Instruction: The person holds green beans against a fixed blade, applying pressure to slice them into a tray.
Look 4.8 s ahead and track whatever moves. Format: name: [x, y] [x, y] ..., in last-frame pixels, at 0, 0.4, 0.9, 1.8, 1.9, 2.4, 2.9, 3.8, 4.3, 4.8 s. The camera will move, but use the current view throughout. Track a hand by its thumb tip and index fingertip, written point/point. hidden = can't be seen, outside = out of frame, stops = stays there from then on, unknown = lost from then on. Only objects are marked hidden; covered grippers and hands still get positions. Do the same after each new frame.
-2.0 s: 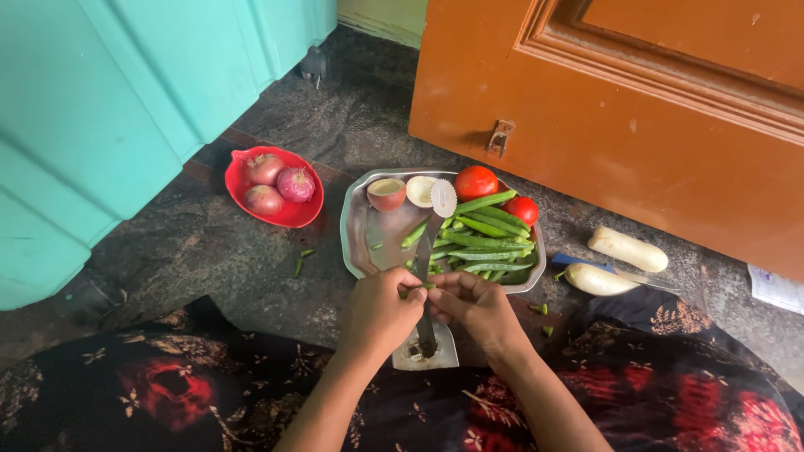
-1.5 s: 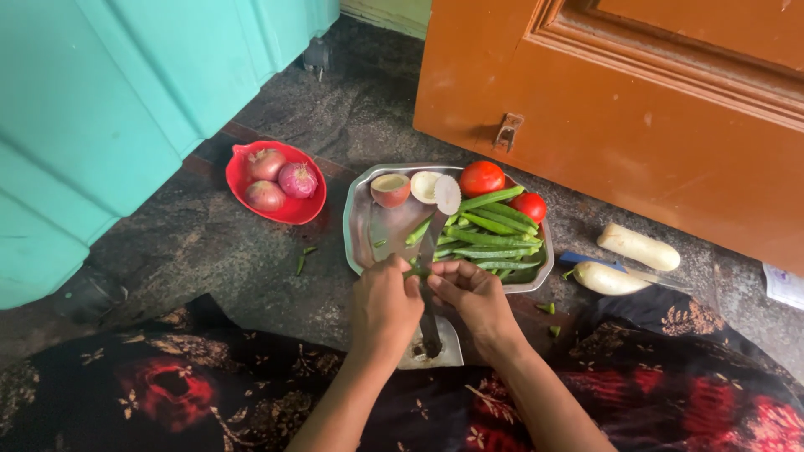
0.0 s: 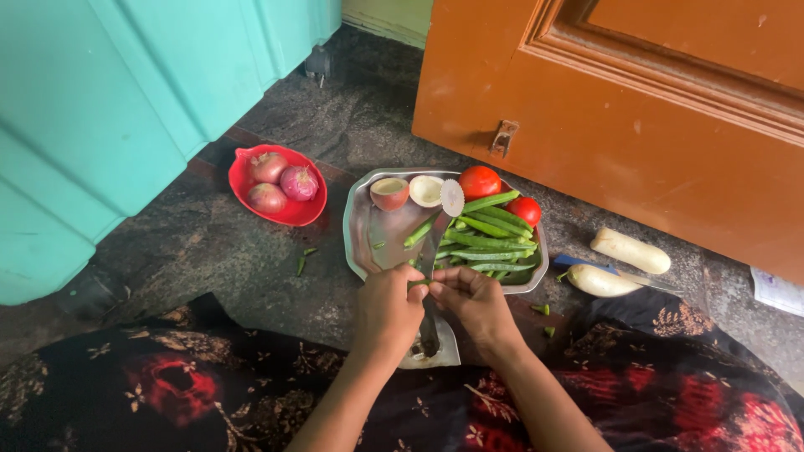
green okra pod: [418, 284] [415, 284] [420, 290] [401, 274] [403, 277] [416, 284] [416, 277] [412, 274] [425, 284] [426, 275]
left hand: [425, 284]/[419, 278] [416, 286]/[413, 271] [423, 295]/[421, 284] [403, 272]/[401, 262] [407, 277]/[406, 263] [423, 284]/[417, 274] [415, 281]/[413, 266] [411, 276]/[406, 265] [428, 282]/[425, 276] [423, 278]/[420, 272]
right hand: [433, 287]/[431, 281] [449, 281]/[439, 268] [435, 295]/[429, 287] [444, 275]/[435, 268] [443, 278]/[439, 264] [432, 288]/[429, 285] [432, 280]/[431, 275] [450, 272]/[450, 261] [445, 276]/[435, 265] [438, 280]/[434, 273]

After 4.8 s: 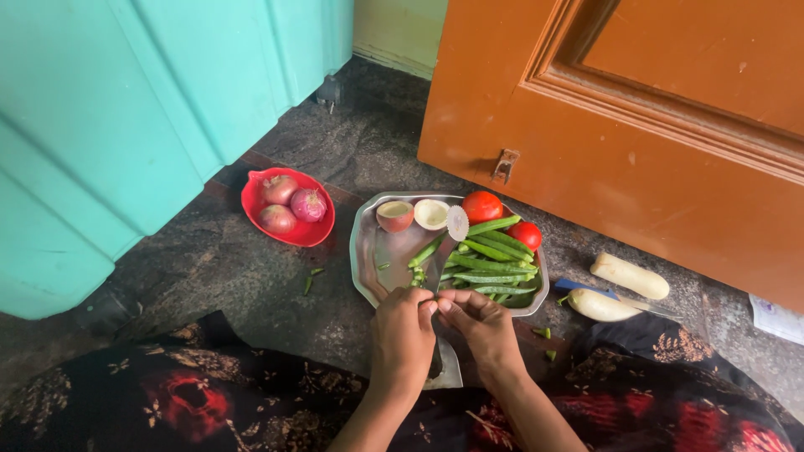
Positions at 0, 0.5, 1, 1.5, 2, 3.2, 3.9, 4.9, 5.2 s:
green okra pod: [433, 298] [438, 296] [430, 299] [408, 298] [427, 302] [426, 308] [413, 294] [429, 302] [428, 299]
left hand: [431, 301]/[428, 295] [433, 300]/[431, 295] [428, 305]/[427, 297] [401, 307]/[400, 286] [425, 301]/[424, 290] [428, 308]/[425, 300] [411, 297]/[406, 288] [430, 300]/[426, 296] [427, 296]/[420, 293]
right hand: [445, 303]/[441, 296] [447, 306]/[440, 292] [443, 306]/[438, 296] [446, 303]/[438, 295] [456, 293]/[450, 277] [449, 303]/[441, 300] stops

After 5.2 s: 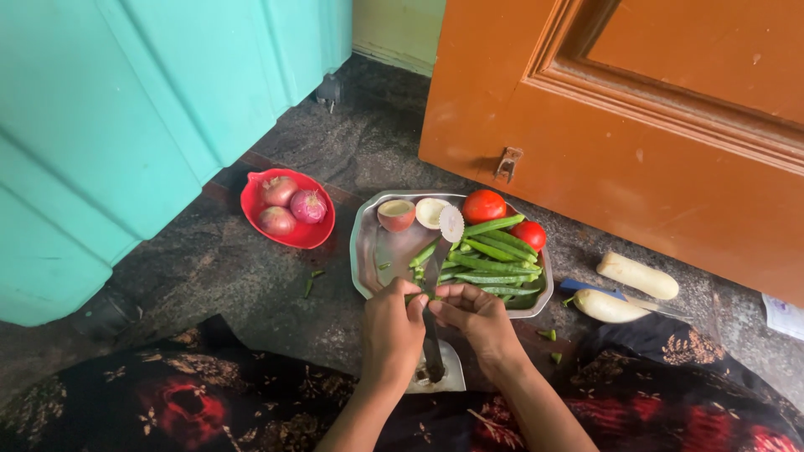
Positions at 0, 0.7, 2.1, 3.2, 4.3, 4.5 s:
right hand: [437, 305]/[436, 294] [451, 297]/[446, 284] [453, 291]/[447, 286] [451, 285]/[442, 282] [431, 304]/[432, 301] [440, 294]/[436, 291]

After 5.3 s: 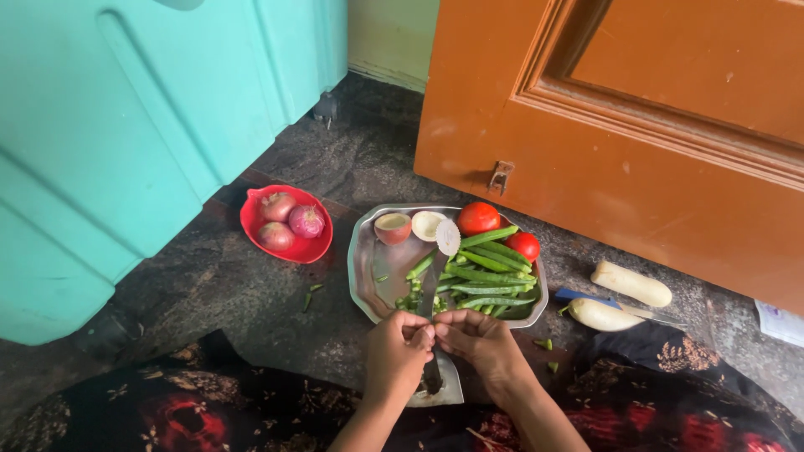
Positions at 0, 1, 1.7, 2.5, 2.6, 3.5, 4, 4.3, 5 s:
green okra pod: [430, 326] [431, 321] [432, 311] [412, 311] hidden hidden hidden hidden hidden
green okra pod: [485, 277] [485, 277] [485, 277] [485, 277] [485, 277] [488, 274] [510, 237] [418, 269] [423, 320]
left hand: [432, 325]/[430, 324] [429, 320]/[428, 312] [429, 312]/[429, 303] [402, 310]/[409, 299] [385, 309]/[392, 299] [380, 308]/[378, 298] [412, 279]/[399, 285] [431, 280]/[439, 286] [428, 329]/[420, 328]
right hand: [442, 327]/[437, 320] [446, 315]/[442, 304] [439, 311]/[438, 309] [452, 302]/[440, 290] [461, 309]/[454, 288] [508, 289]/[505, 265] [513, 272]/[525, 263] [428, 331]/[435, 315] [443, 328]/[440, 320]

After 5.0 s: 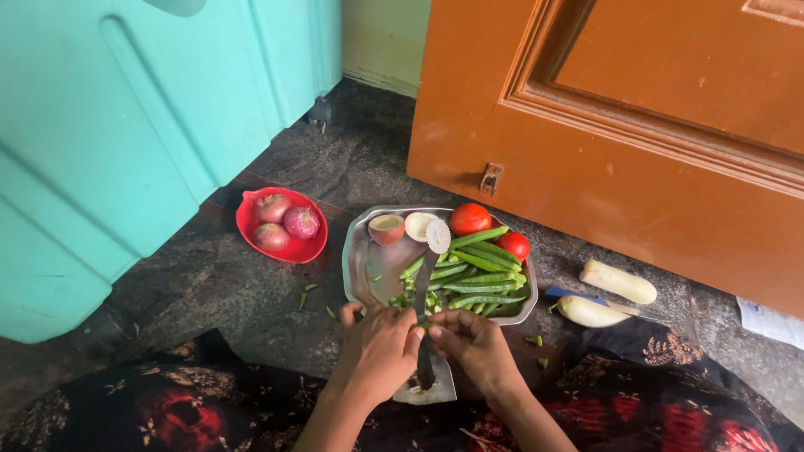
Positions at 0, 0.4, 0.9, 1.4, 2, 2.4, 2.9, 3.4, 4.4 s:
green okra pod: [412, 321] [410, 322] [408, 317] [409, 301] [419, 316] [414, 312] [410, 305] [413, 309] [401, 288]
left hand: [418, 330]/[410, 330] [413, 327]/[404, 326] [414, 319]/[405, 315] [403, 312]/[402, 307] [417, 320]/[411, 315] [415, 319]/[412, 316] [403, 302]/[401, 297] [417, 312]/[413, 307] [394, 292]/[390, 284]
right hand: [433, 329]/[431, 322] [428, 327]/[427, 321] [425, 319]/[427, 316] [424, 305]/[427, 304] [451, 317]/[443, 307] [429, 315]/[427, 315] [431, 305]/[428, 304] [437, 298]/[427, 300] [428, 295]/[424, 293]

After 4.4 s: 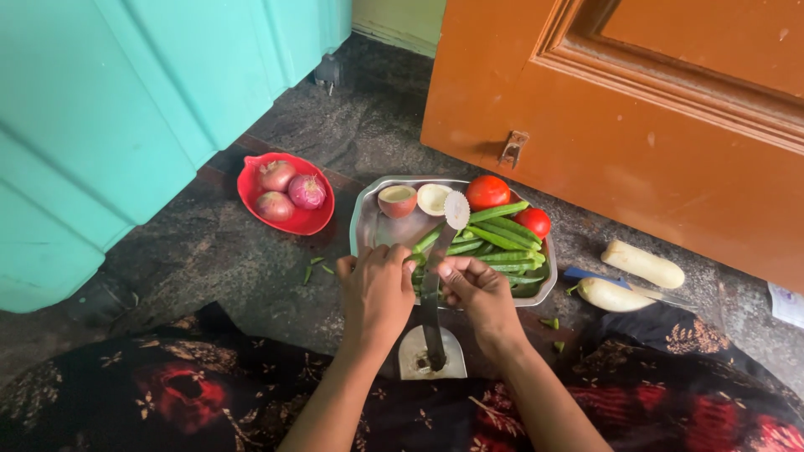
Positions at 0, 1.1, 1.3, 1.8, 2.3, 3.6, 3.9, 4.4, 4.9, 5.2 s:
green okra pod: [416, 261] [430, 290] [428, 289] [429, 282] [426, 296] [416, 286] [428, 301] [422, 298] [424, 291] [401, 279]
left hand: [408, 265]/[404, 257] [430, 292]/[430, 288] [426, 289]/[426, 286] [428, 284]/[426, 284] [431, 298]/[424, 293] [415, 287]/[408, 279] [426, 301]/[424, 291] [428, 299]/[422, 289] [425, 294]/[422, 286] [403, 285]/[399, 276]
right hand: [443, 269]/[438, 268] [447, 285]/[442, 284] [446, 284]/[442, 284] [446, 280]/[444, 279] [451, 288]/[444, 288] [464, 272]/[457, 262] [456, 275]/[456, 262] [445, 294]/[441, 294] [442, 290]/[444, 286] [450, 280]/[445, 275]

